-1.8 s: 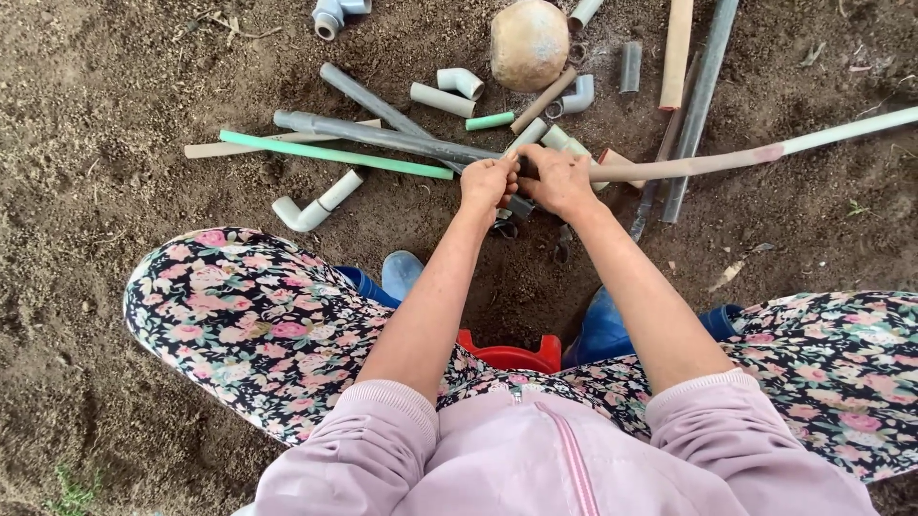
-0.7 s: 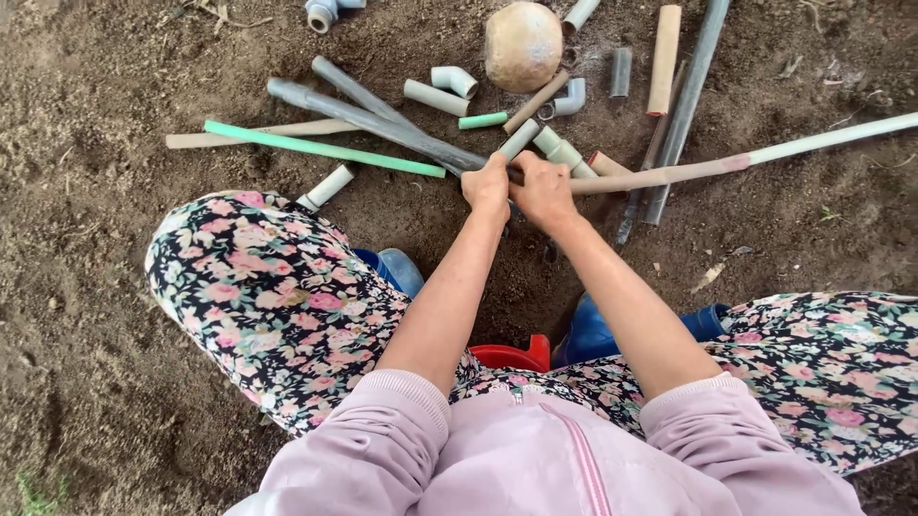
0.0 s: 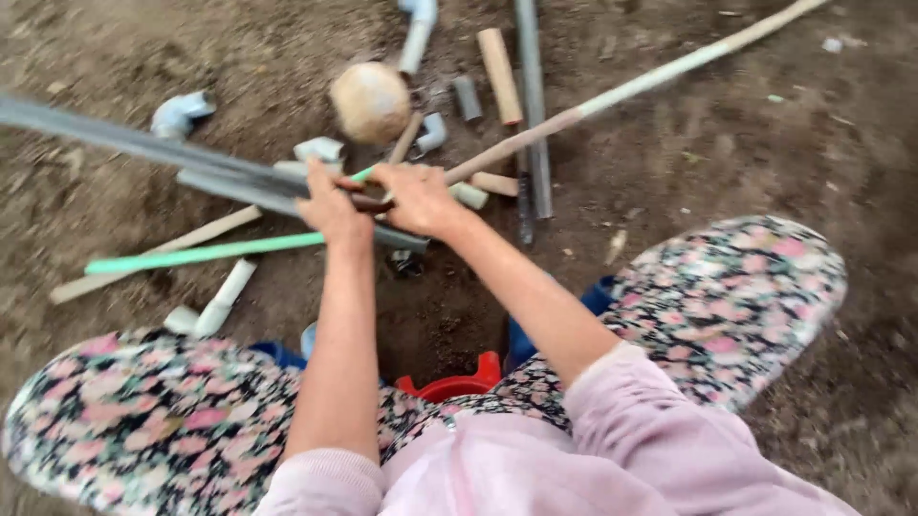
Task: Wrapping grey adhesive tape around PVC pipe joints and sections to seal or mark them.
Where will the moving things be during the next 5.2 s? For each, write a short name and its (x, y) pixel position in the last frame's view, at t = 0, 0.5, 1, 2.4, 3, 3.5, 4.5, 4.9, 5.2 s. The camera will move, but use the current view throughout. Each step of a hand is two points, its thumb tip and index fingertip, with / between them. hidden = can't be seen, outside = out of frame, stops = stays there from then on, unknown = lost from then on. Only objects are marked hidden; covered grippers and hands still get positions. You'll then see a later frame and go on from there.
grey pipe joined to pink hose: (359, 199) (280, 253) (297, 244) (296, 217) outside outside outside outside outside
long white pipe with tan hose end: (688, 62) (635, 83) (641, 83) (651, 83) (581, 130) (404, 187) (461, 160) (439, 158) (460, 143)
left hand: (305, 166)/(311, 179) (236, 193)/(287, 202) (242, 199)/(288, 197) (328, 168)/(309, 171) outside (123, 173)/(86, 153) outside (27, 305)/(9, 296) (51, 238)/(41, 242)
right hand: (387, 218)/(374, 193) (409, 194)/(422, 192) (408, 197)/(418, 191) (437, 183)/(430, 166) (583, 142)/(597, 125) (352, 219)/(356, 197) (446, 179)/(439, 161) (419, 175)/(404, 151) (442, 148)/(429, 141)

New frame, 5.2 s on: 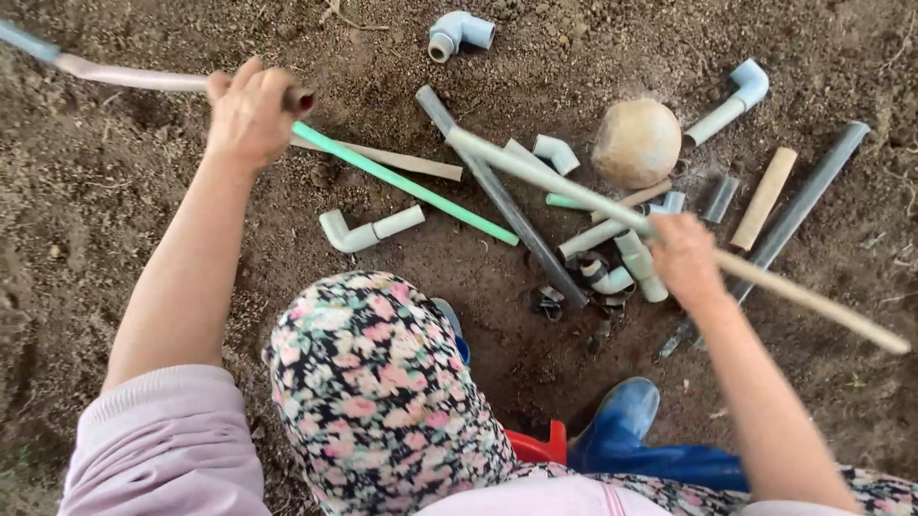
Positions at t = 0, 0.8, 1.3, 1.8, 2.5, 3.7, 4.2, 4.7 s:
grey pipe joined to pink hose: (93, 72) (586, 371) (509, 339) (444, 293) (410, 250) (393, 231) (400, 233) (399, 221)
long white pipe with tan hose end: (681, 247) outside outside outside outside outside outside outside
left hand: (310, 97)/(298, 94) (633, 233)/(614, 216) (612, 235)/(608, 215) (600, 252)/(591, 233) (574, 276)/(571, 262) (574, 244)/(564, 229) (568, 220)/(571, 212) (578, 235)/(577, 232)
right hand: (659, 237)/(651, 224) outside outside/(913, 320) outside/(914, 320) outside (879, 363)/(856, 329) (876, 385)/(839, 364) (841, 370)/(823, 340)

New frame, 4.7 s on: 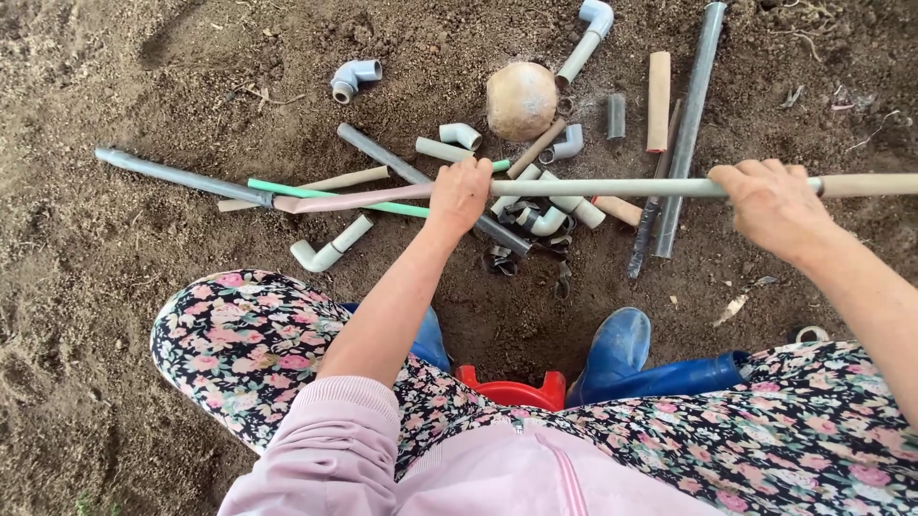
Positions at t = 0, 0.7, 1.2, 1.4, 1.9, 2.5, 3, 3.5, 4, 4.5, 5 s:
grey pipe joined to pink hose: (298, 205) (305, 201) (291, 202) (291, 202) (291, 202) (291, 202) (291, 202) (291, 202) (291, 202) (293, 202) (275, 162)
long white pipe with tan hose end: (775, 186) (698, 188) (675, 191) (675, 191) (675, 191) (675, 191) (675, 191) (675, 191) (675, 191) (695, 218) (688, 221)
dark grey tape strip: hidden hidden hidden hidden (465, 191) (454, 172) (432, 200) (488, 170) (474, 200) (435, 232) (441, 242)
left hand: (483, 178)/(479, 175) (473, 211)/(469, 184) (484, 163)/(476, 155) (457, 177)/(453, 171) (459, 168)/(461, 180) (444, 141)/(445, 144) (397, 134)/(401, 125) (495, 160)/(496, 156) (466, 169)/(472, 169) (379, 198)/(379, 215) (376, 159)/(375, 168)
right hand: (739, 205)/(715, 186) (643, 190)/(651, 179) (520, 229)/(532, 229) (493, 232)/(487, 221) (473, 189)/(474, 195) (467, 201)/(471, 163) (458, 245)/(459, 237) (489, 152)/(494, 133) (512, 207)/(512, 172) (511, 197)/(513, 179) (503, 198)/(509, 178)

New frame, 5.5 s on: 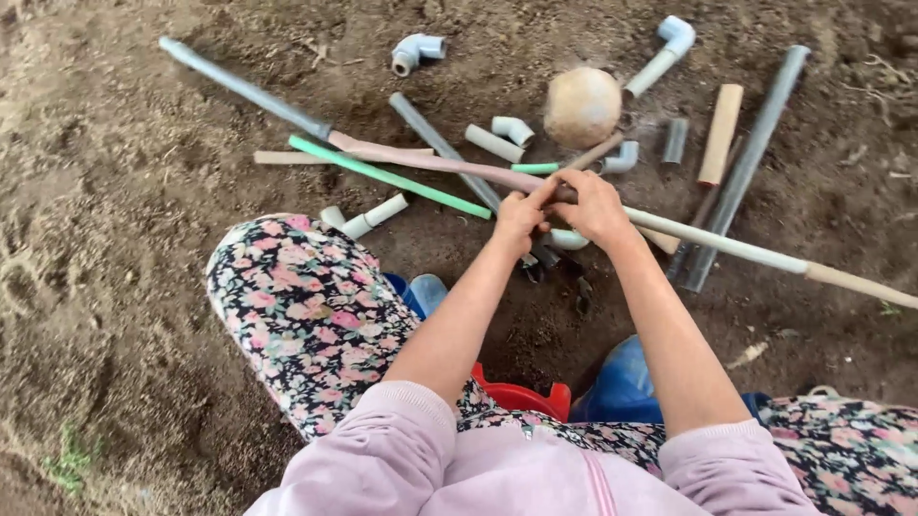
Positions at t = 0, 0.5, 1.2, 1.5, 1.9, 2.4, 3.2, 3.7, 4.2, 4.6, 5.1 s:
grey pipe joined to pink hose: (353, 146) (384, 139) (383, 148) (381, 150) (387, 151) (393, 147) (387, 134) (389, 143) (388, 142) (385, 149) (370, 148)
long white pipe with tan hose end: (775, 259) (800, 288) (800, 297) (797, 301) (801, 304) (794, 293) (775, 288) (783, 297) (780, 309) (775, 316) (777, 319)
dark grey tape strip: (539, 226) (544, 237) (541, 234) (548, 231) (549, 234) (542, 233) (544, 217) (546, 187) (566, 125) (543, 117) (546, 121)
left hand: (555, 182)/(543, 198) (555, 190)/(543, 190) (534, 205)/(535, 202) (544, 199)/(542, 200) (549, 204)/(545, 203) (550, 212)/(548, 222) (561, 170)/(561, 186) (554, 170)/(547, 167) unknown
right hand: (557, 213)/(560, 179) (578, 201)/(571, 190) (578, 202)/(578, 187) (568, 208)/(567, 191) (562, 218)/(563, 187) (568, 204)/(565, 183) (551, 214)/(554, 196) (548, 204)/(552, 197) (546, 207)/(548, 215) (550, 199)/(549, 213) (545, 200)/(544, 212)

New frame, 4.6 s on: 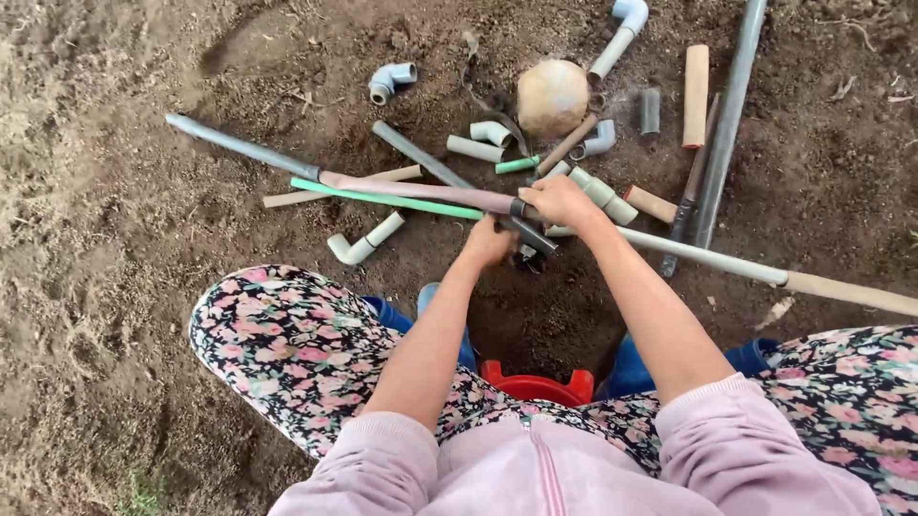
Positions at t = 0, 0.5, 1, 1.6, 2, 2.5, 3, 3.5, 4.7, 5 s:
grey pipe joined to pink hose: (343, 182) (328, 184) (325, 187) (319, 171) (335, 178) (341, 180) (339, 174) (351, 180) (362, 191) (358, 198)
long white pipe with tan hose end: (756, 271) (757, 274) (758, 273) (821, 198) (820, 182) (825, 191) (820, 227) (834, 225) (835, 207) (841, 225)
dark grey tape strip: (502, 119) (505, 122) (504, 125) (530, 160) (517, 168) (507, 142) (515, 161) (524, 173) (542, 171) (540, 172)
left hand: (519, 238)/(514, 231) (522, 217)/(513, 176) (534, 207)/(522, 174) (536, 177)/(537, 165) (542, 185)/(534, 186) (531, 176)/(537, 174) (545, 175)/(548, 171) (552, 173)/(547, 181) (550, 136)/(546, 157) (553, 139)/(548, 157)
right hand: (524, 195)/(529, 208) (519, 197)/(523, 209) (520, 196)/(524, 209) (550, 137)/(553, 146) (553, 141)/(559, 142) (555, 166)/(551, 165) (571, 170)/(555, 139) (570, 177)/(558, 145) (561, 173)/(553, 163) (554, 174)/(557, 168)

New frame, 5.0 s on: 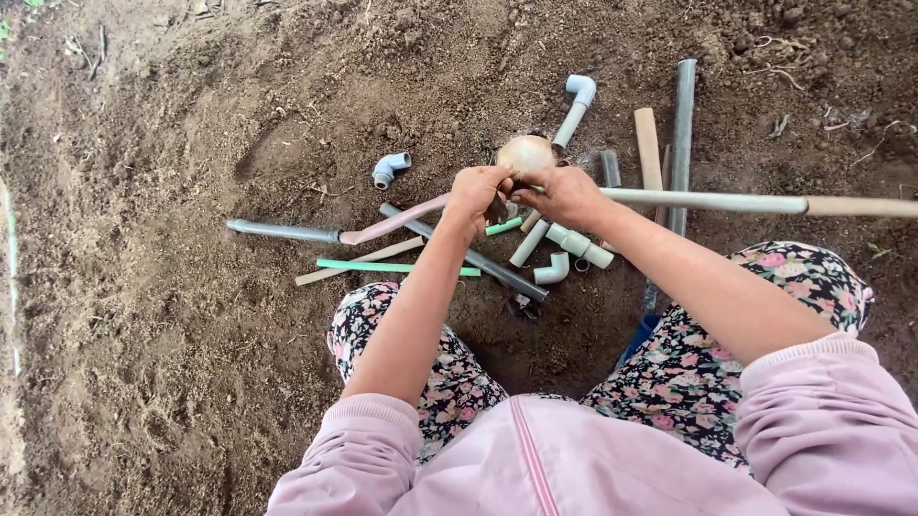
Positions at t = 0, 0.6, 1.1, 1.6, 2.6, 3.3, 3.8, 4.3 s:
grey pipe joined to pink hose: (357, 236) (387, 249) (382, 247) (355, 251) (372, 240) (373, 242) (383, 241) (401, 232)
long white pipe with tan hose end: (773, 205) (810, 192) (813, 204) (792, 227) (783, 180) (770, 182) (795, 182) (795, 209)
dark grey tape strip: (506, 196) (485, 93) (506, 160) (487, 170) (513, 210) (488, 233) (498, 216) (503, 132)
left hand: (511, 167)/(511, 183) (491, 46)/(490, 38) (514, 260)/(504, 263) (511, 207)/(497, 192) (522, 218)/(526, 239) (506, 170)/(511, 179) (508, 183)/(504, 190) (487, 45)/(488, 11)
right hand: (517, 196)/(522, 191) (515, 223)/(520, 212) (507, 216)/(510, 206) (500, 212)/(498, 203) (525, 214)/(511, 194) (521, 216)/(516, 199) (526, 213)/(510, 193) (529, 211)/(520, 200)

